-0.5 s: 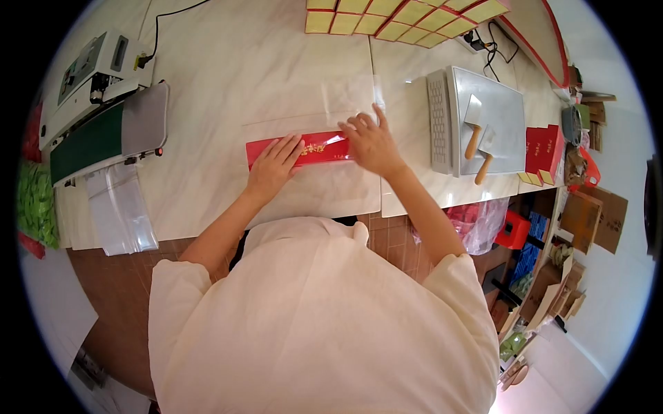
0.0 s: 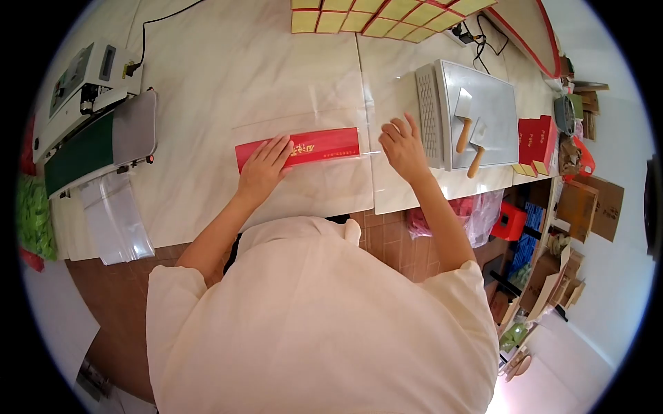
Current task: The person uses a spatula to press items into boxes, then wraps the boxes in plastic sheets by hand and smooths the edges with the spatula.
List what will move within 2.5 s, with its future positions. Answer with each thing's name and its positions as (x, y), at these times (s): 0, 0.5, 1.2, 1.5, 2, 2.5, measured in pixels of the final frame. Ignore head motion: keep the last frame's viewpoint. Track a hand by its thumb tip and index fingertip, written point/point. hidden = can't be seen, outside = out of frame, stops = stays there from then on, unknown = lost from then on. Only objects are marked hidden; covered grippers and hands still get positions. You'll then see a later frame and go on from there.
left hand: (288, 169)/(291, 141) (288, 169)/(291, 143) (279, 173)/(281, 161) (280, 172)/(276, 168) (283, 162)/(277, 161) (272, 162)/(265, 158)
right hand: (385, 143)/(384, 140) (317, 172)/(307, 145) (333, 164)/(336, 160) (352, 160)/(353, 156) (333, 155)/(336, 140) (315, 152)/(318, 147)

